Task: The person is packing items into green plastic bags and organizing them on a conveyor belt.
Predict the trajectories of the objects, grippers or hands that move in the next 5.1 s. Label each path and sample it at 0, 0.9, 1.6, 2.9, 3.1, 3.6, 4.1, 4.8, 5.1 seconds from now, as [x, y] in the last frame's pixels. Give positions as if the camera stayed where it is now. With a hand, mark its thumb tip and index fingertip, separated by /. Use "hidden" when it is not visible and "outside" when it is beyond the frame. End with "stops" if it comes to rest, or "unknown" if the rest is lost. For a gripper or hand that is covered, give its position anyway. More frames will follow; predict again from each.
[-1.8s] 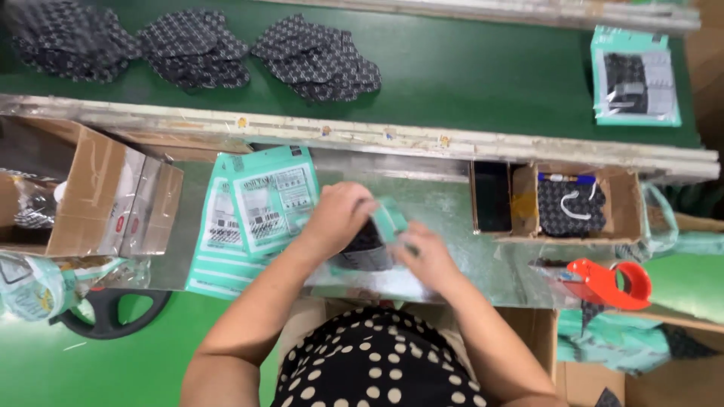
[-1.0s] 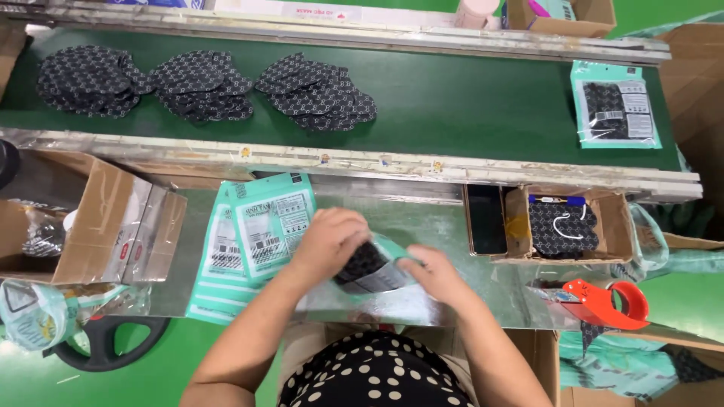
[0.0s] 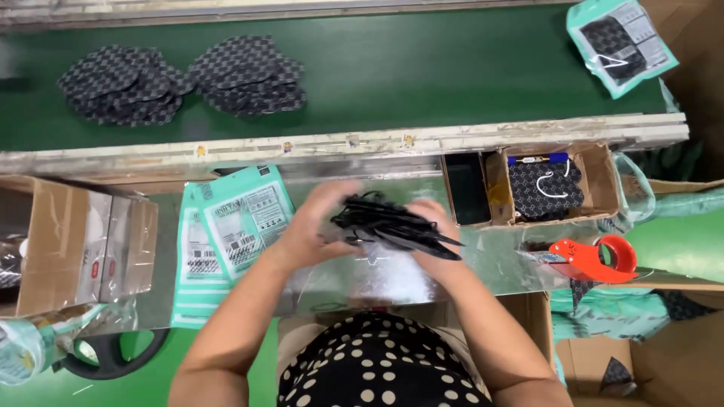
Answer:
stack of black patterned masks: [394, 224] [395, 228] [400, 217] [341, 260] [344, 278] [351, 278] [513, 140] [553, 55] [553, 55]
green plastic bag: [246, 218] [254, 220] [310, 220] [351, 253] [352, 272] [357, 272] [498, 130] [551, 53] [551, 53]
green plastic bag: hidden hidden [340, 208] [340, 208] [340, 208] [340, 208] [328, 225] [175, 237] [197, 243]
left hand: [364, 250]/[360, 199] [254, 188]/[243, 181] [339, 252]/[348, 239] [346, 231]/[340, 227] [358, 256]/[353, 245] [353, 254]/[344, 251] [330, 219]/[311, 192] [213, 250]/[191, 230] [245, 259]/[213, 238]
right hand: [397, 237]/[405, 205] [394, 251]/[392, 236] [387, 233]/[387, 224] [369, 276]/[377, 221] [369, 268]/[362, 246] [374, 260]/[378, 256] [451, 216]/[445, 207] [386, 236]/[387, 231] [388, 238]/[389, 233]

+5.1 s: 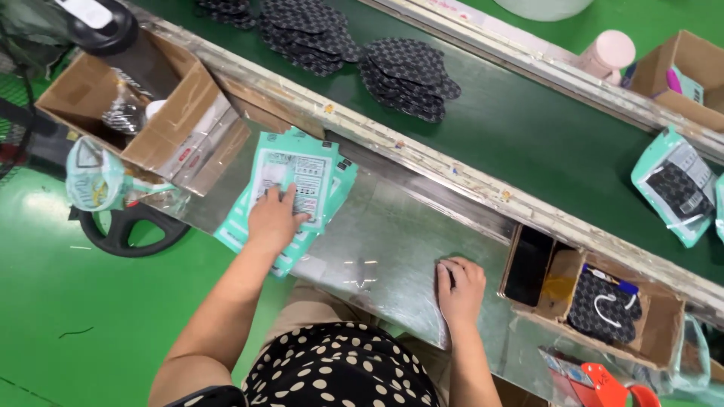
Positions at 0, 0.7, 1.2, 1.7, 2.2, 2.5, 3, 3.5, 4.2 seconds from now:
stack of black patterned masks: [408, 78] [421, 71] [427, 249] [420, 268] [436, 247] [429, 258] [436, 250] [430, 252] [425, 260]
left hand: [308, 216]/[292, 184] [418, 103]/[429, 88] [404, 268]/[416, 205] [394, 253]/[411, 214] [402, 263]/[420, 218] [399, 262]/[415, 218] [399, 279]/[414, 212] [394, 228]/[397, 236] [394, 262]/[411, 223]
right hand: [441, 268]/[443, 264] [450, 266]/[453, 262] [421, 272]/[479, 243] [407, 279]/[450, 243] [421, 266]/[447, 248] [415, 272]/[455, 244] [425, 268]/[438, 251] [429, 271]/[427, 264] [411, 275]/[458, 244]

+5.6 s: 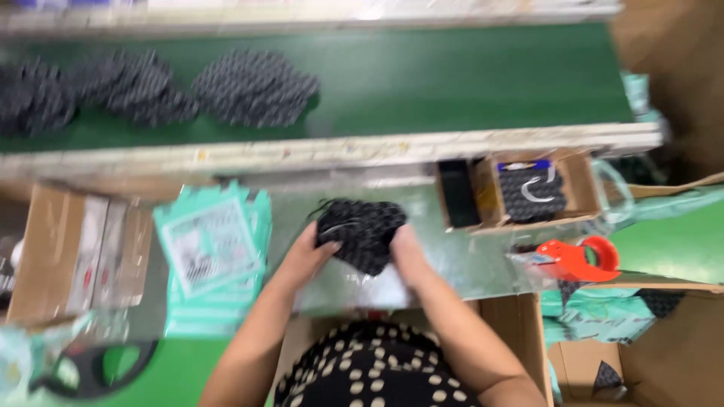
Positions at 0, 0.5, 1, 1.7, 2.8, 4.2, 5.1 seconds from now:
stack of black patterned masks: [360, 233] [380, 251] [362, 243] [358, 250] [363, 256] [383, 224] [562, 92]
green plastic bag: [209, 242] [209, 242] [209, 242] [221, 247] [335, 261] [390, 225] [561, 85]
stack of black patterned masks: [256, 88] [256, 88] [256, 88] [256, 88] [256, 88] [256, 88] [365, 225]
left hand: [336, 249]/[335, 221] [329, 253]/[336, 230] [337, 264]/[325, 214] [224, 212]/[213, 202] [338, 227]/[337, 226] [364, 186]/[362, 176] [352, 254]/[331, 189]
right hand: [392, 247]/[391, 223] [368, 282]/[367, 229] [358, 274]/[354, 240] [380, 265]/[370, 242] [363, 275]/[355, 266] [415, 224]/[414, 223] [373, 256]/[412, 197]

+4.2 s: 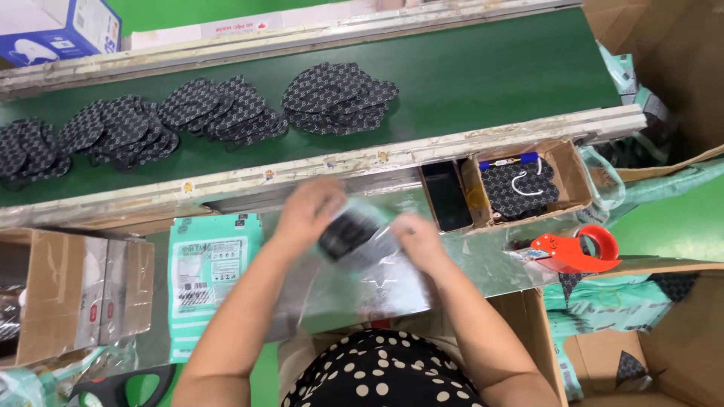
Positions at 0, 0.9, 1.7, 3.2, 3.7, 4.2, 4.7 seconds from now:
stack of black patterned masks: [348, 235] [493, 87] [493, 87] [493, 87] [493, 87] hidden hidden
green plastic bag: [358, 235] [494, 80] [494, 80] [494, 80] [494, 80] hidden hidden
stack of black patterned masks: [338, 98] [339, 240] [366, 260] [333, 297] [346, 261] [333, 259] [322, 291]
green plastic bag: [215, 269] [215, 269] [214, 266] [299, 312] [325, 284] [334, 248] [331, 280]
left hand: [336, 199]/[334, 190] [335, 267]/[307, 206] [236, 238]/[231, 227] [316, 246]/[314, 239] [317, 246]/[311, 249] [316, 242]/[313, 240] [334, 263]/[330, 262]
right hand: [396, 229]/[396, 228] [359, 265]/[387, 203] [368, 275]/[360, 258] [344, 310]/[337, 285] [357, 286]/[350, 278] [358, 268]/[358, 253] [344, 271]/[341, 253]

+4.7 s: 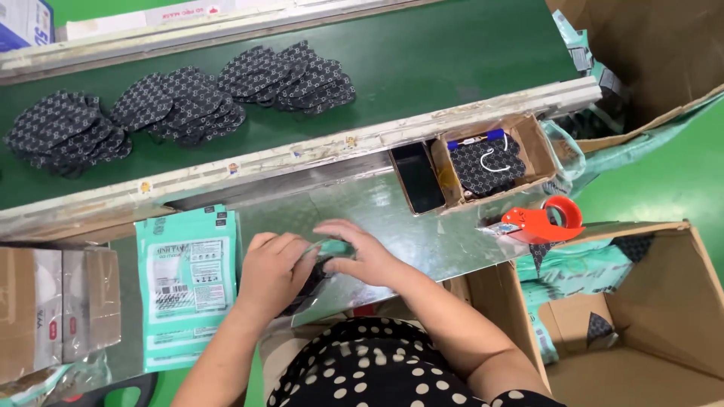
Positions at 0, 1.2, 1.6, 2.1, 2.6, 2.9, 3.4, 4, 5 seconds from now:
stack of black patterned masks: [305, 283] [501, 24] stops
green plastic bag: [315, 271] [506, 22] stops
stack of black patterned masks: [286, 78] [286, 78] [293, 71] [366, 236] [332, 241] [338, 264] [347, 236] [346, 222] [297, 290]
green plastic bag: [188, 271] [188, 271] [188, 271] [188, 271] [188, 271] [188, 271] [184, 268] [251, 234] [305, 279]
left hand: [315, 254]/[310, 253] [314, 111]/[278, 71] [320, 104]/[320, 71] [331, 254]/[342, 221] [329, 259]/[315, 211] [281, 253]/[281, 234] [212, 237]/[198, 238] [307, 248]/[306, 234] [314, 248]/[311, 243]
right hand: [326, 260]/[322, 242] [351, 248]/[352, 224] [351, 246]/[349, 228] [369, 229]/[365, 206] [349, 258]/[355, 220] [353, 260]/[346, 236] [361, 247]/[354, 232] [333, 248]/[329, 239] [332, 257]/[331, 232]

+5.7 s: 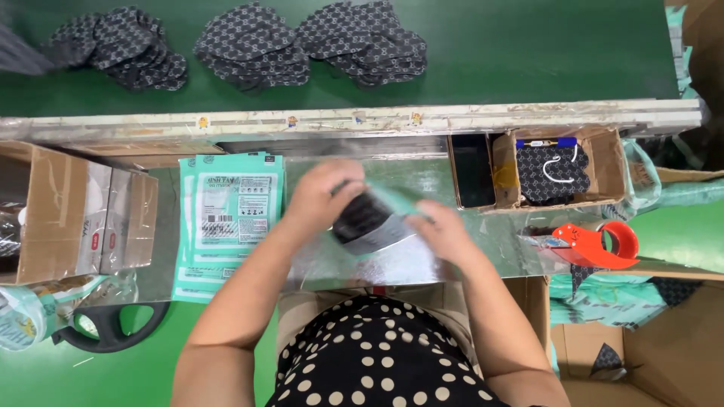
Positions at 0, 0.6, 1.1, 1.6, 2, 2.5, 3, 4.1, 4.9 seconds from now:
stack of black patterned masks: [363, 219] [592, 51] stops
green plastic bag: [372, 219] [597, 45] stops
stack of black patterned masks: [362, 42] [356, 45] [369, 202] [374, 236] [390, 224] [389, 201] [389, 200] [351, 227] [345, 243]
green plastic bag: [236, 208] [236, 208] [236, 208] [236, 208] [245, 210] [315, 191] [301, 191] [319, 241] [349, 237]
left hand: [359, 189]/[356, 175] [375, 80]/[376, 54] [360, 231]/[347, 168] [334, 219]/[341, 199] [255, 175]/[241, 173] [328, 222]/[330, 216] [328, 216]/[338, 204] [343, 196]/[346, 199] [358, 214]/[361, 204]
right hand: [414, 217]/[415, 213] [408, 218]/[416, 200] [370, 235]/[391, 182] [384, 226]/[389, 194] [393, 229]/[389, 212] [375, 219]/[376, 207] [371, 222]/[373, 206] [369, 231]/[361, 222] [367, 218]/[365, 211]

